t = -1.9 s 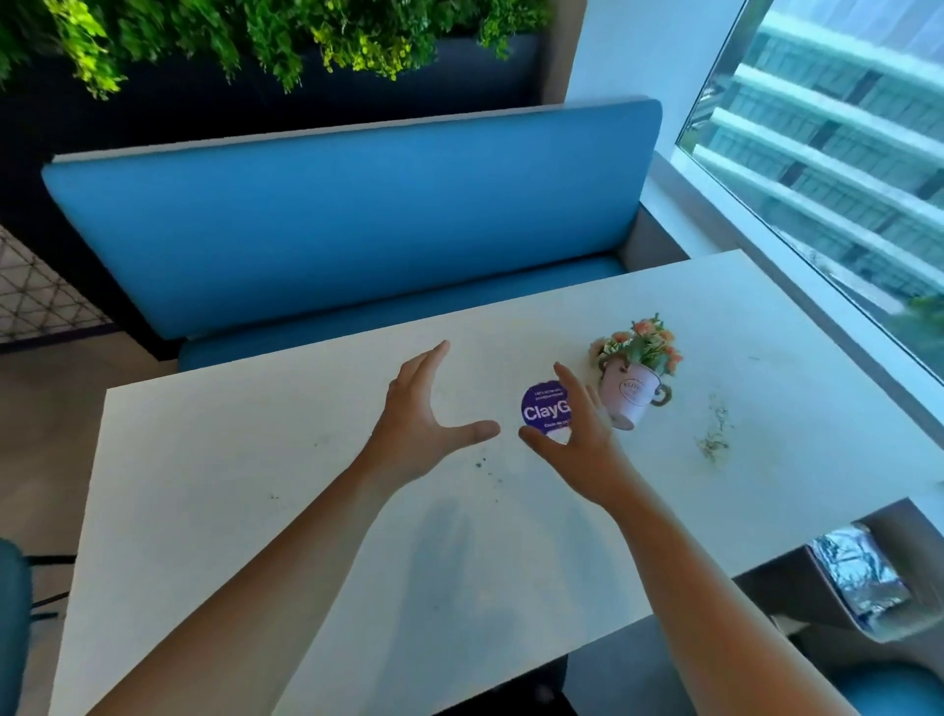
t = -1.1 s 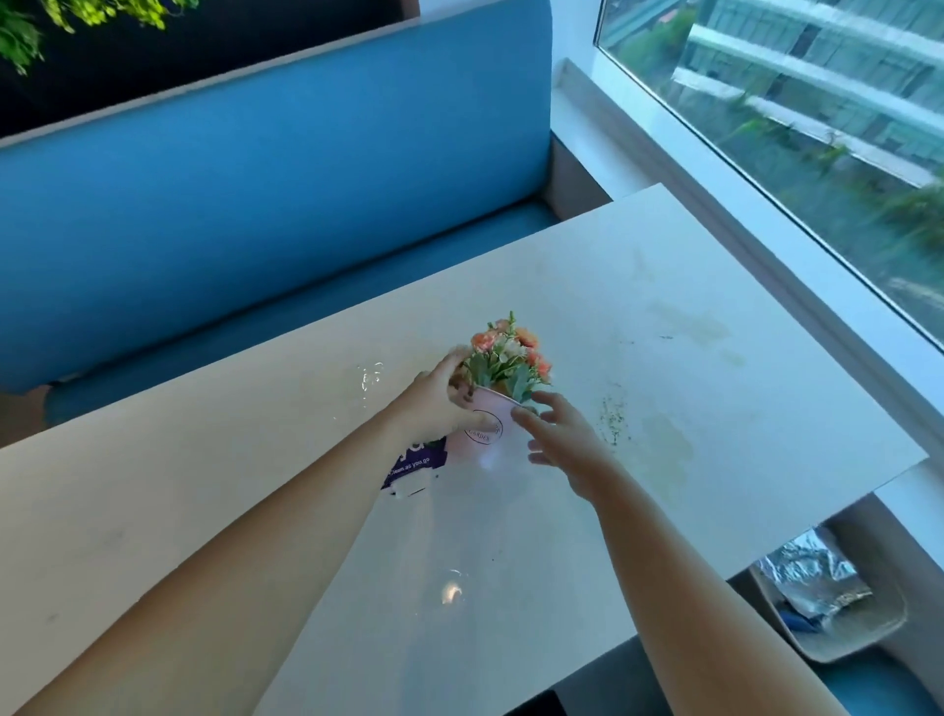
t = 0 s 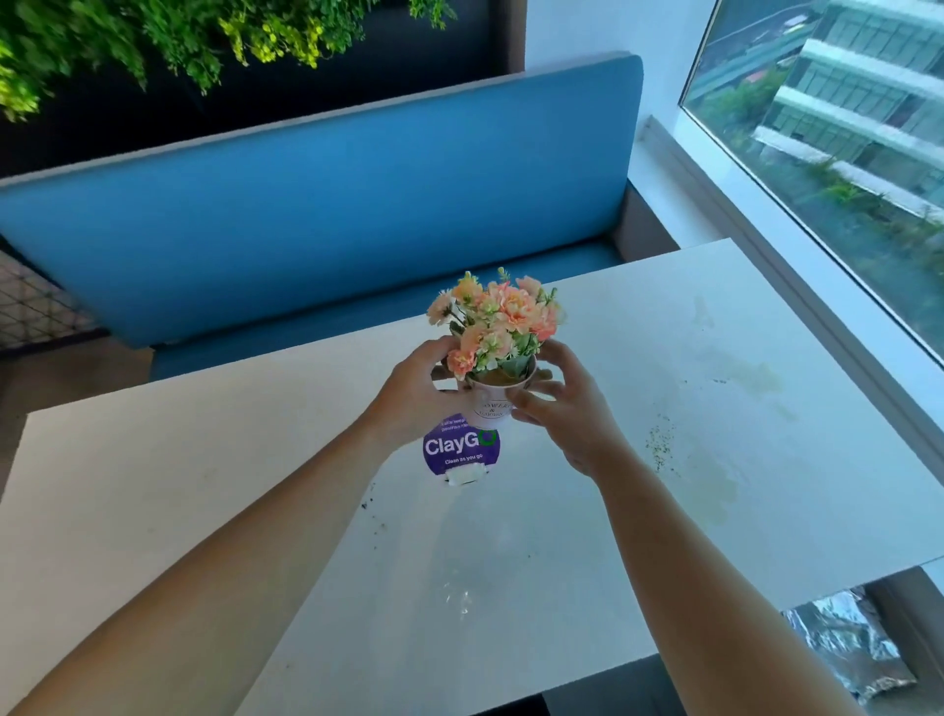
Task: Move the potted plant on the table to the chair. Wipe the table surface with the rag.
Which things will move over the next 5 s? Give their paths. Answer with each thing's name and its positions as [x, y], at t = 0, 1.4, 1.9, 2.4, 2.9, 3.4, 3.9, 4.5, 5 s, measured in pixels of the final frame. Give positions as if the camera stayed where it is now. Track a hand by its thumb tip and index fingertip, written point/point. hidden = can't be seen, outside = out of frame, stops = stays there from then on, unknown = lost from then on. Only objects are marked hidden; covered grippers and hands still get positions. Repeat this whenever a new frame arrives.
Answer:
white pot of peach flowers: [494, 351] outside outside outside outside outside outside stops
left hand: [489, 392]/[475, 346] outside outside outside outside outside outside outside outside
right hand: [510, 395]/[528, 348] outside outside outside outside outside outside outside outside

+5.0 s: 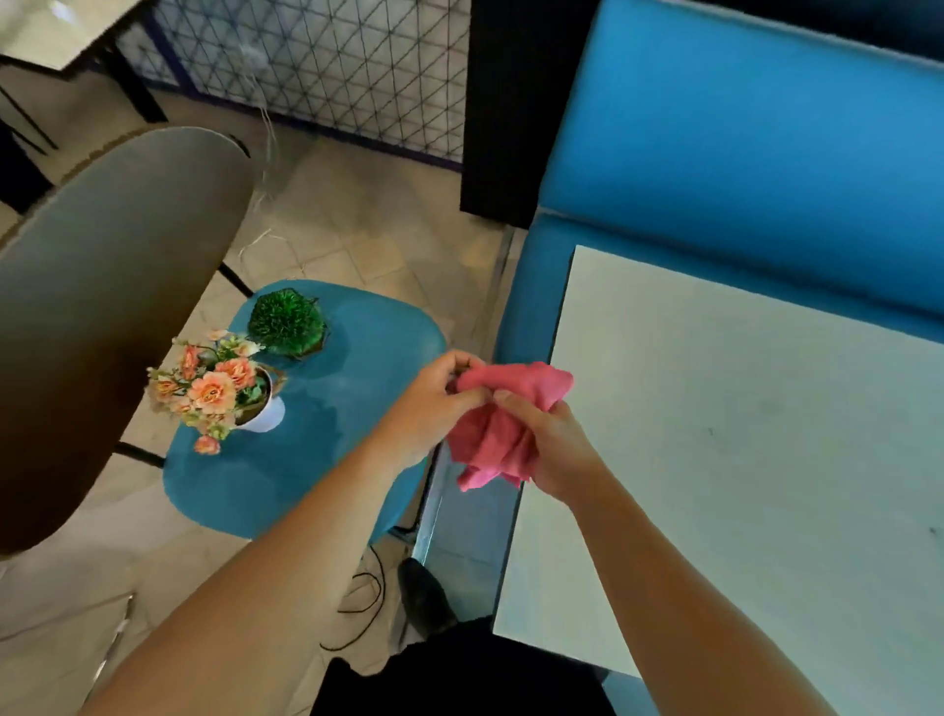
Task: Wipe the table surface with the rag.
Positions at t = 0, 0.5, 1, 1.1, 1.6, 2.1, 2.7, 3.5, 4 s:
pink rag: [506, 419] [783, 498] outside [898, 421] [812, 428] [746, 358] [742, 329] [706, 303] [650, 356]
left hand: [492, 397]/[489, 378] [786, 449]/[771, 424] [715, 420]/[691, 381] [688, 405]/[664, 367] [641, 370]/[620, 342] [636, 362]/[623, 338] [629, 357]/[622, 335] [597, 354]/[591, 323] [558, 349]/[573, 344]
right hand: [495, 396]/[491, 404] [803, 470]/[752, 460] outside/[937, 451] [877, 414]/[866, 418] [766, 402]/[799, 381] [706, 333]/[736, 314] [707, 300]/[737, 287] [671, 277]/[692, 261] [608, 362]/[605, 324]

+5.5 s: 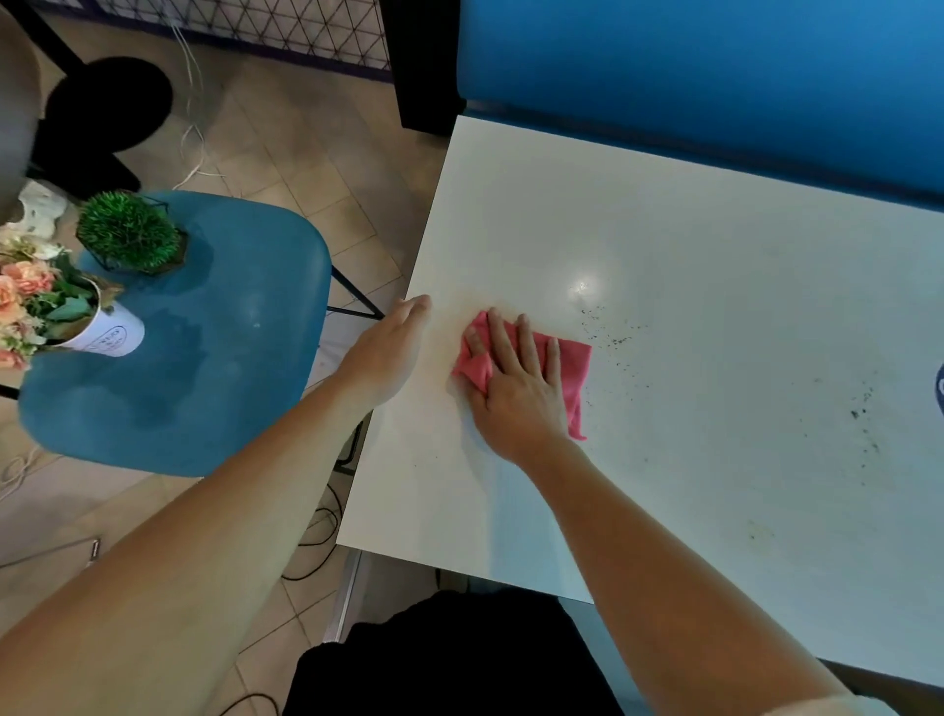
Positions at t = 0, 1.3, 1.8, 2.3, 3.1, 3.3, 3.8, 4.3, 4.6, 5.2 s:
pink rag: [525, 372] [514, 439] [536, 391] [595, 396] [606, 316] [562, 326] [726, 382] [627, 403] [608, 305] [759, 324]
left hand: [425, 300]/[428, 296] [464, 331]/[458, 326] [499, 290]/[488, 286] [499, 284]/[479, 295] [504, 285]/[483, 282] [505, 282]/[484, 272] [579, 338]/[556, 304] [535, 303]/[510, 289] [520, 306]/[510, 287] [536, 335]/[514, 320]
right hand: [462, 372]/[476, 322] [441, 440]/[487, 388] [489, 432]/[476, 378] [540, 406]/[559, 355] [552, 317]/[570, 272] [511, 327]/[525, 287] [677, 360]/[709, 321] [565, 420]/[585, 363] [561, 307]/[571, 266] [729, 322]/[742, 286]

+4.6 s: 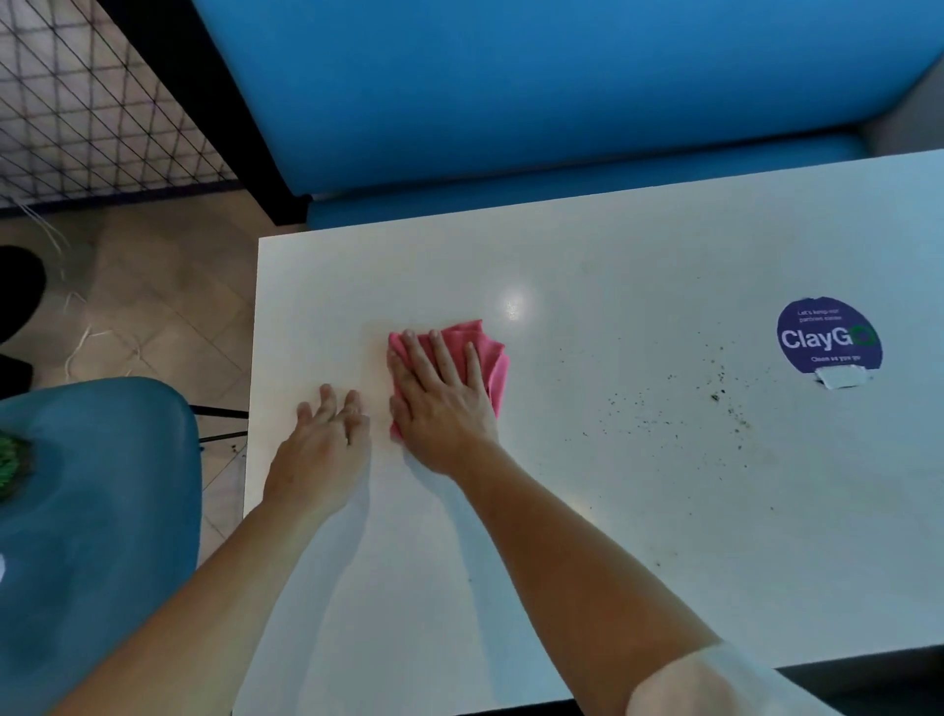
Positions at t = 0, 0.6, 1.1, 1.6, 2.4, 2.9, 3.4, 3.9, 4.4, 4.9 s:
pink rag: [450, 376] [584, 352] [543, 504] [490, 566] [646, 519] [461, 448] [539, 409] [498, 410] [552, 318] [621, 339]
left hand: [356, 414]/[352, 391] [379, 438]/[361, 426] [373, 549]/[358, 501] [407, 536]/[386, 515] [421, 446]/[400, 416] [394, 435]/[379, 405] [532, 416]/[512, 362] [525, 444]/[469, 400] [576, 325]/[545, 302] [631, 338]/[609, 306]
right hand: [401, 397]/[402, 350] [556, 360]/[557, 321] [500, 538]/[489, 485] [450, 620]/[422, 573] [607, 536]/[599, 481] [398, 495]/[394, 432] [570, 383]/[570, 333] [737, 342]/[743, 303] [757, 282]/[769, 250] [826, 279]/[821, 246]

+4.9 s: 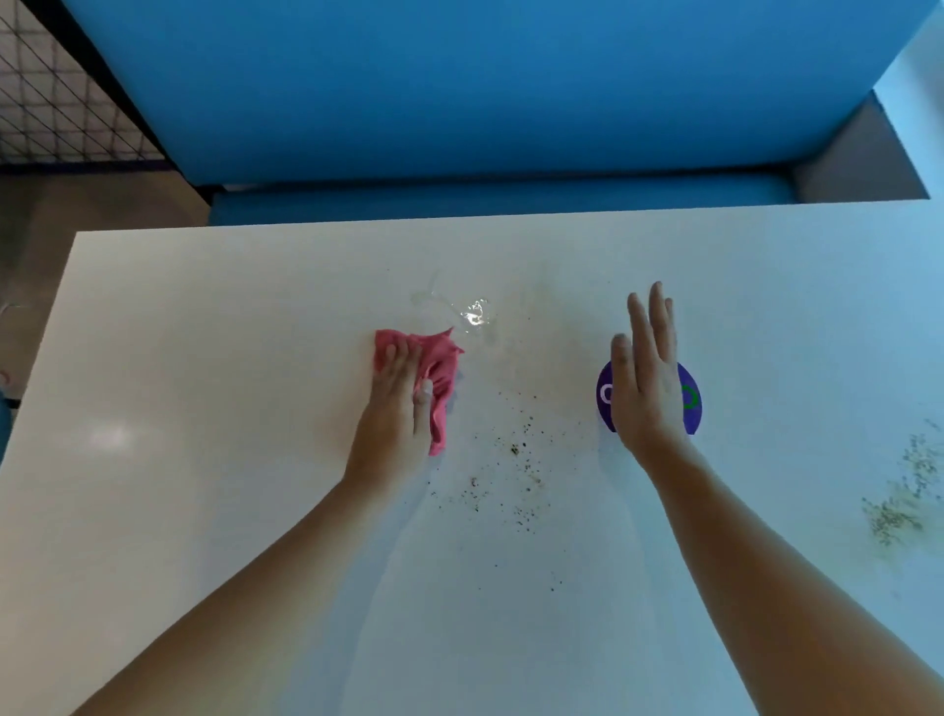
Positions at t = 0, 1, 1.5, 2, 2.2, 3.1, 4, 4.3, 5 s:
pink rag: [419, 379] [517, 289] [580, 338] [524, 437] [525, 430] [412, 390] [366, 421] [354, 442] [641, 541]
left hand: [423, 379]/[416, 342] [528, 289]/[524, 259] [576, 356]/[606, 334] [496, 421]/[533, 381] [394, 394]/[423, 379] [335, 384]/[357, 354] [274, 423]/[295, 409] [254, 433]/[277, 402] [396, 479]/[403, 430]
right hand: [628, 336]/[638, 299] [708, 477]/[736, 446] [719, 480]/[731, 446] [530, 467]/[548, 411] [473, 415]/[527, 371] [387, 365]/[409, 337] [340, 424]/[357, 382] [315, 449]/[337, 405] [611, 543]/[627, 497]

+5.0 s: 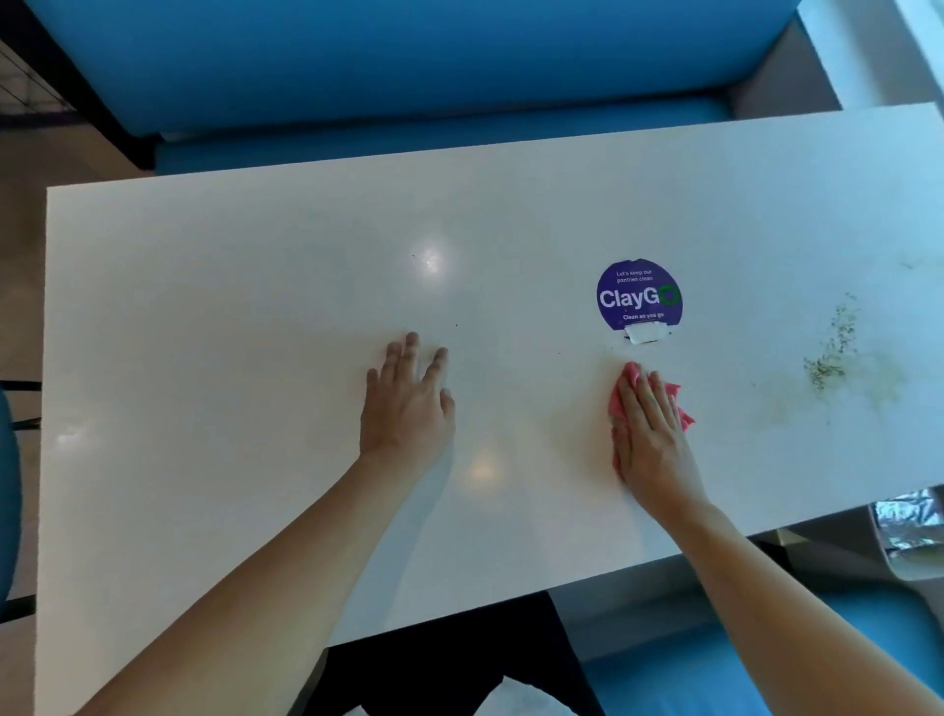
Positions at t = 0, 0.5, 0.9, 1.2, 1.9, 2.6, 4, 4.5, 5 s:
pink rag: [646, 412] [453, 352] [574, 384] [650, 395] [616, 387] [747, 403] [786, 388] [850, 329] [862, 365]
left hand: [440, 390]/[436, 349] [401, 381]/[398, 353] [434, 384]/[431, 350] [535, 386]/[531, 349] [565, 372]/[573, 342] [653, 415]/[615, 381] [818, 405]/[776, 354] [882, 332]/[841, 292] [889, 370]/[860, 326]
right hand: [623, 417]/[631, 381] [412, 362]/[414, 324] [540, 397]/[548, 359] [616, 407]/[623, 369] [587, 390]/[585, 354] [718, 430]/[712, 387] outside outside outside

